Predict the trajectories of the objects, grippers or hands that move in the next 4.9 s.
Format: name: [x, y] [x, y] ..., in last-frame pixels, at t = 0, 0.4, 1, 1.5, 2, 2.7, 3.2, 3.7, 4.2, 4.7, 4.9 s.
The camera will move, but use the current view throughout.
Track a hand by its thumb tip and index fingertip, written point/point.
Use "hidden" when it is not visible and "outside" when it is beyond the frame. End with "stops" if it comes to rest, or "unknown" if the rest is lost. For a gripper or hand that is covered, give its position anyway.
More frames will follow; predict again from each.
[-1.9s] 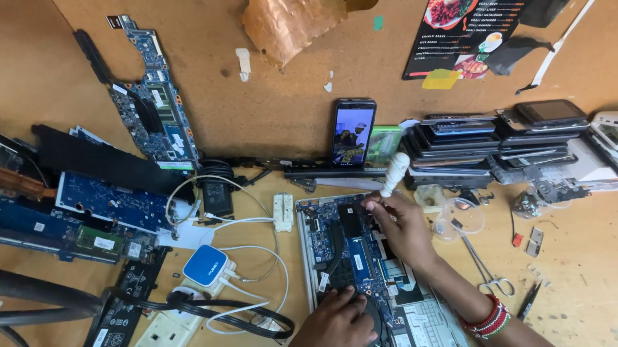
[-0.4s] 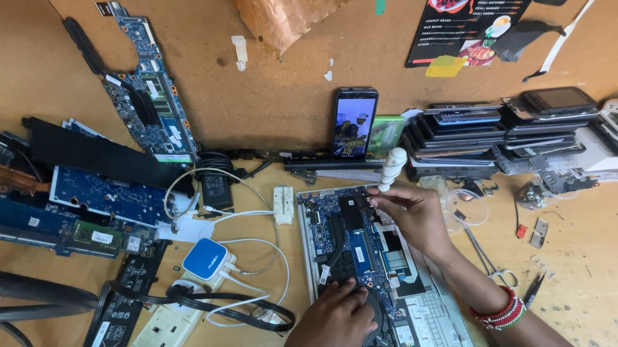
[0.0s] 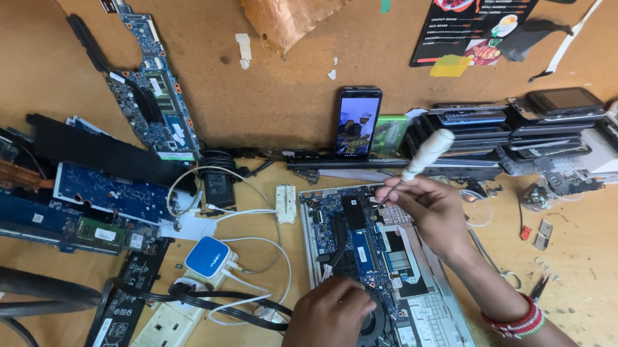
screwdriver with white taped handle: [416, 166] [419, 202] [418, 210] [411, 210] [408, 198] [357, 192] [437, 208] [423, 228] [420, 231] [416, 227] [410, 225]
left hand: [371, 310]/[366, 298] [350, 280]/[346, 272] [350, 281]/[343, 271] [351, 282]/[351, 276] outside/[384, 342] outside/[380, 345] [376, 333]/[373, 345] [488, 262]/[493, 266] [488, 211]/[487, 220] [488, 211]/[484, 222] [493, 208]/[499, 219]
right hand: [392, 197]/[385, 184] [386, 237]/[378, 229] [384, 246]/[378, 238] [378, 250]/[373, 244] [379, 221]/[384, 192] [333, 210]/[369, 141] [408, 217]/[456, 164] [415, 253]/[404, 198] [420, 248]/[409, 199] [412, 242]/[401, 200] [399, 238]/[395, 201]

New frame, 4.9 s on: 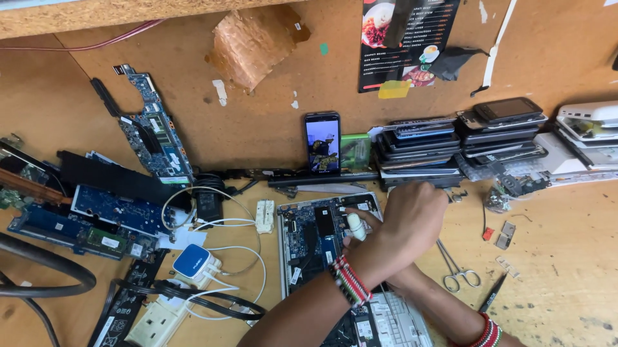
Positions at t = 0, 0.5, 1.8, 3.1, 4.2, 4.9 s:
screwdriver with white taped handle: [358, 229] [367, 219] [274, 187] [257, 188] [272, 181] [265, 182]
left hand: [425, 209]/[430, 219] [431, 337]/[428, 323] [324, 326]/[314, 301] [333, 321]/[320, 298] [324, 324]/[327, 316] [325, 323]/[324, 315]
right hand: [348, 241]/[346, 209] [362, 222]/[370, 190] [271, 198]/[269, 166] [247, 195]/[244, 173] [264, 186]/[266, 179] [253, 191]/[266, 200]

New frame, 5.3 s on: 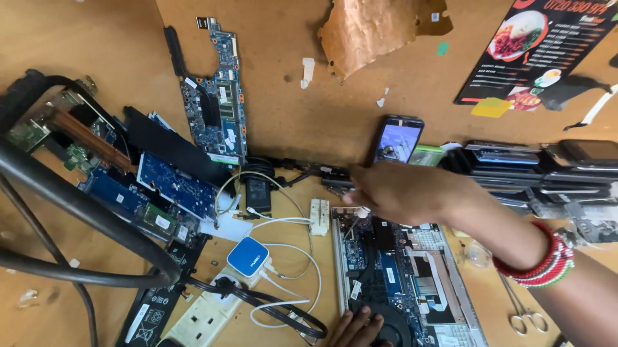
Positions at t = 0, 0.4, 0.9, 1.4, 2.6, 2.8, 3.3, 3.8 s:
screwdriver with white taped handle: [369, 187] [363, 187] [368, 204] [359, 198] [375, 203] [369, 201] [424, 204] [461, 289]
left hand: [393, 343]/[381, 318] outside/[389, 329] [389, 342]/[380, 319] outside/[387, 327] outside/[392, 341] outside/[391, 344] outside/[389, 333] outside/[384, 335]
right hand: [344, 202]/[360, 200] [352, 205]/[343, 180] [346, 225]/[346, 223] [351, 218]/[338, 215] [352, 224]/[348, 216] [354, 225]/[349, 222] [393, 233]/[392, 204] [423, 321]/[445, 271]

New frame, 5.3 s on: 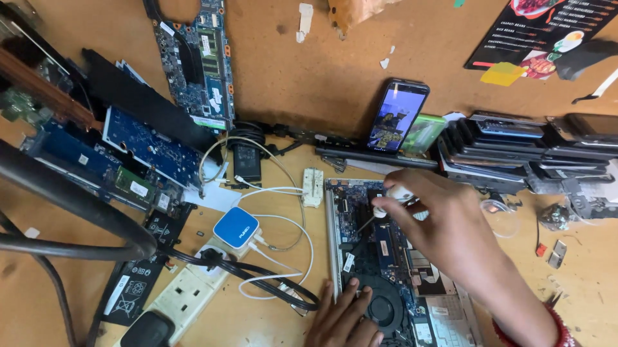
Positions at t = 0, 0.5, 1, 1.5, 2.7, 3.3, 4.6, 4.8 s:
screwdriver with white taped handle: [389, 202] [381, 205] [380, 214] [386, 210] [387, 223] [385, 185] [380, 198] [386, 204]
left hand: [382, 332]/[366, 333] [381, 335]/[365, 334] [382, 337]/[366, 336] [382, 337]/[369, 334] [366, 332]/[371, 337] [359, 320]/[371, 322] [374, 325]/[380, 320] [376, 326]/[381, 321]
right hand: [378, 206]/[387, 189] [379, 218]/[368, 233] [368, 214]/[377, 188] [402, 210]/[380, 235] [380, 211]/[393, 214] [364, 210]/[361, 202] [367, 223]/[360, 214] [368, 224]/[367, 212]

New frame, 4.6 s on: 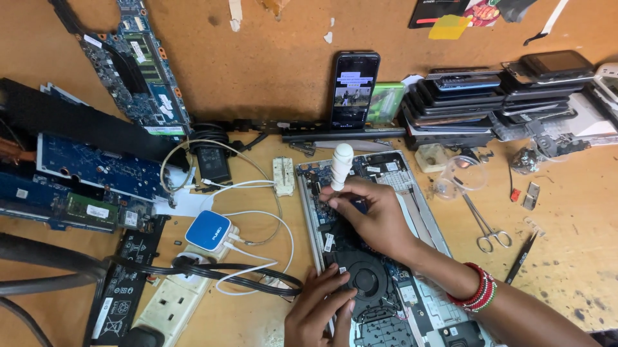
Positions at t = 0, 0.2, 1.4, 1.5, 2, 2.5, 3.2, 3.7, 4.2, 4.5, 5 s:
screwdriver with white taped handle: [339, 175] [346, 180] [429, 245] [432, 248] [454, 230] [450, 221] [430, 229] [422, 225] [405, 223] [403, 220] [397, 212]
left hand: [350, 298]/[355, 293] [352, 298]/[356, 293] [356, 299]/[354, 283] [357, 299]/[356, 285] [360, 301]/[360, 300] [366, 308]/[363, 316] stops
right hand: [330, 202]/[322, 195] [331, 202]/[328, 191] [397, 272]/[402, 219] [396, 274]/[401, 224] [432, 249]/[427, 206] [414, 228]/[501, 190] [398, 242]/[448, 206] [401, 242]/[414, 241] [420, 234]/[399, 250] [401, 248]/[385, 221] [401, 237]/[380, 220]

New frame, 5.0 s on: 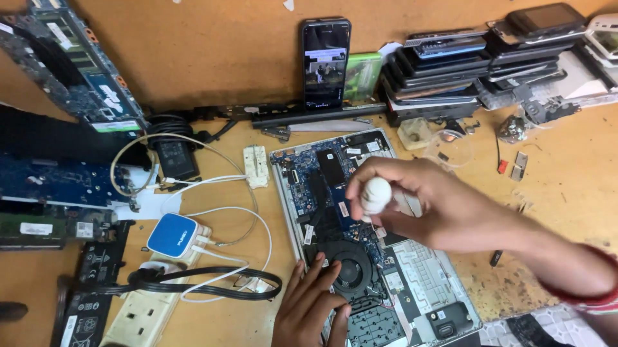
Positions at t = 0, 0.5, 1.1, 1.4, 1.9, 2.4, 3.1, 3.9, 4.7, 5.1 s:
screwdriver with white taped handle: [373, 200] [389, 206] [390, 187] [390, 204] [402, 210] [436, 211] [442, 272] [454, 253] stops
left hand: [346, 303]/[344, 313] [350, 299]/[346, 308] [347, 302]/[344, 310] [348, 301]/[344, 308] [350, 300]/[347, 305] [350, 301]/[348, 302] [349, 300]/[348, 298] [350, 305]/[351, 305] stops
right hand: [380, 227]/[354, 212] [359, 233]/[363, 223] [361, 226]/[342, 214] [360, 232]/[360, 225] [367, 235]/[365, 227] [393, 246]/[386, 230] [387, 288]/[378, 282] [404, 283]/[407, 251] [419, 257]/[490, 228] [419, 260]/[482, 229]

